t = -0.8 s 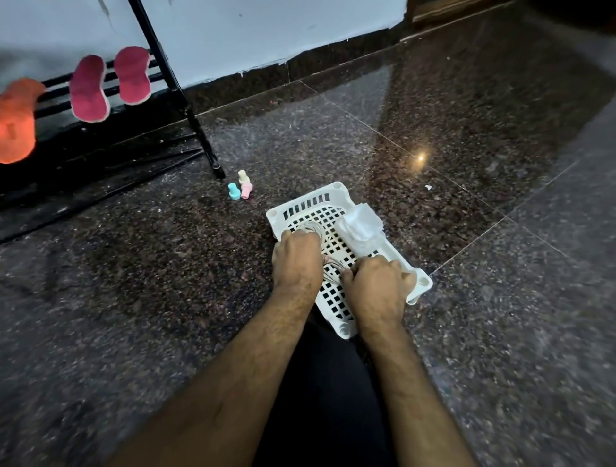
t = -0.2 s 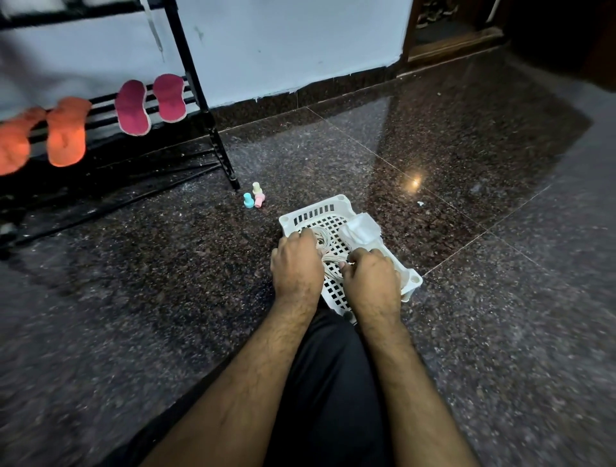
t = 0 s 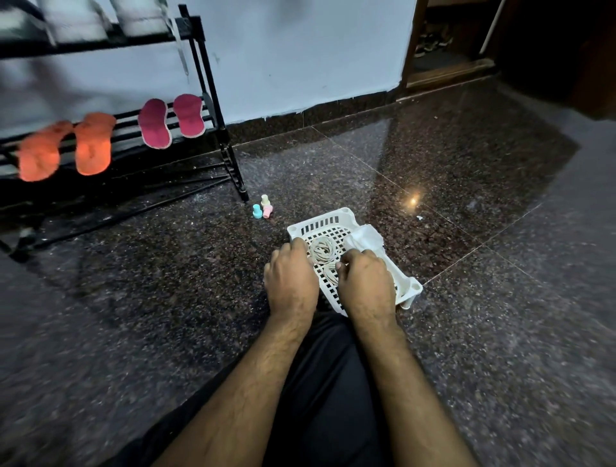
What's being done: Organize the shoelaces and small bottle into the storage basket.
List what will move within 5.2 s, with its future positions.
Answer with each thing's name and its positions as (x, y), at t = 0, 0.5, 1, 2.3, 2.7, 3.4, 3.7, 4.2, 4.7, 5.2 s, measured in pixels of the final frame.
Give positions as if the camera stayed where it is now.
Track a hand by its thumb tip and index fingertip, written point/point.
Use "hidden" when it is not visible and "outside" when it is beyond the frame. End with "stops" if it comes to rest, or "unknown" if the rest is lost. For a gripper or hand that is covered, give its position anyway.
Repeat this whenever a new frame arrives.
small turquoise bottle: (257, 211) (257, 211) (257, 211) (233, 252) (205, 294) (175, 328) (182, 320) (186, 315) (177, 319) (178, 315)
small cream bottle: (265, 201) (265, 201) (265, 201) (248, 243) (220, 293) (192, 322) (195, 317) (198, 316) (200, 318) (200, 312)
small pink bottle: (268, 210) (268, 210) (268, 210) hidden hidden hidden hidden (208, 303) hidden hidden
left hand: (308, 253)/(304, 243) (234, 256)/(235, 247) (228, 259)/(225, 254) (234, 256)/(223, 233) (208, 295)/(196, 268) (182, 331)/(169, 296) (187, 322)/(176, 296) (187, 320)/(187, 299) (181, 325)/(180, 309) (189, 324)/(179, 315)
right hand: (340, 262)/(345, 260) (276, 249)/(289, 239) (253, 240)/(262, 232) (246, 248)/(247, 235) (211, 298)/(216, 294) (190, 326)/(187, 321) (189, 321)/(192, 312) (209, 305)/(201, 297) (199, 328)/(198, 308) (198, 319)/(198, 307)

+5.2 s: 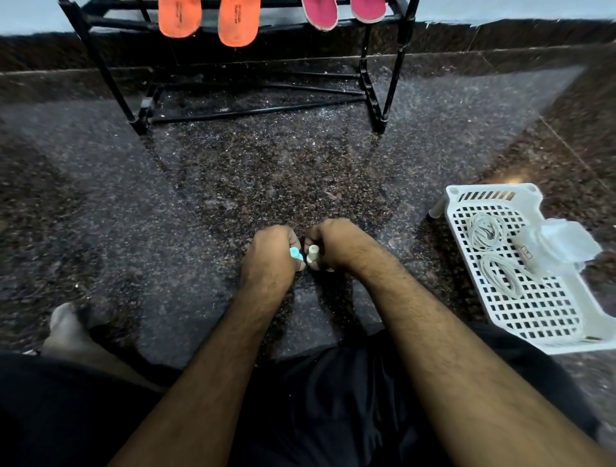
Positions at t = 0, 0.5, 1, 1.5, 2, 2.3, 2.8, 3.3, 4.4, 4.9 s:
white plastic basket: (526, 270) (526, 270) (526, 270) (526, 270) (526, 270) (526, 270) (526, 270) (526, 270) (488, 187) (466, 132)
small turquoise bottle: (295, 254) (341, 255) (508, 267) (560, 302) (548, 306) (548, 302) (552, 308) (559, 311) (493, 212) (468, 153)
small cream bottle: (313, 255) (358, 251) (526, 268) (580, 292) (568, 290) (571, 292) (579, 294) (593, 299) (521, 205) (491, 145)
small pink bottle: hidden hidden hidden hidden hidden hidden hidden (603, 325) (523, 225) (495, 160)
round coiled white shoelace: (486, 231) (486, 231) (486, 231) (486, 231) (486, 231) (486, 231) (486, 231) (486, 231) (467, 159) (447, 109)
oval looped white shoelace: (501, 274) (501, 274) (501, 274) (501, 274) (501, 274) (501, 274) (501, 274) (501, 274) (462, 192) (445, 137)
left hand: (302, 267)/(296, 254) (350, 268)/(345, 256) (518, 281)/(513, 261) (562, 309)/(568, 289) (542, 313)/(556, 300) (544, 307)/(558, 293) (543, 308)/(559, 290) (527, 297)/(510, 280) (452, 239)/(456, 230) (430, 171)/(440, 145)
right hand: (310, 263)/(310, 249) (371, 244)/(368, 241) (514, 275)/(519, 257) (576, 296)/(578, 279) (565, 299)/(573, 281) (574, 298)/(584, 284) (570, 301)/(593, 288) (566, 344)/(580, 326) (494, 286)/(521, 236) (471, 208)/(483, 165)

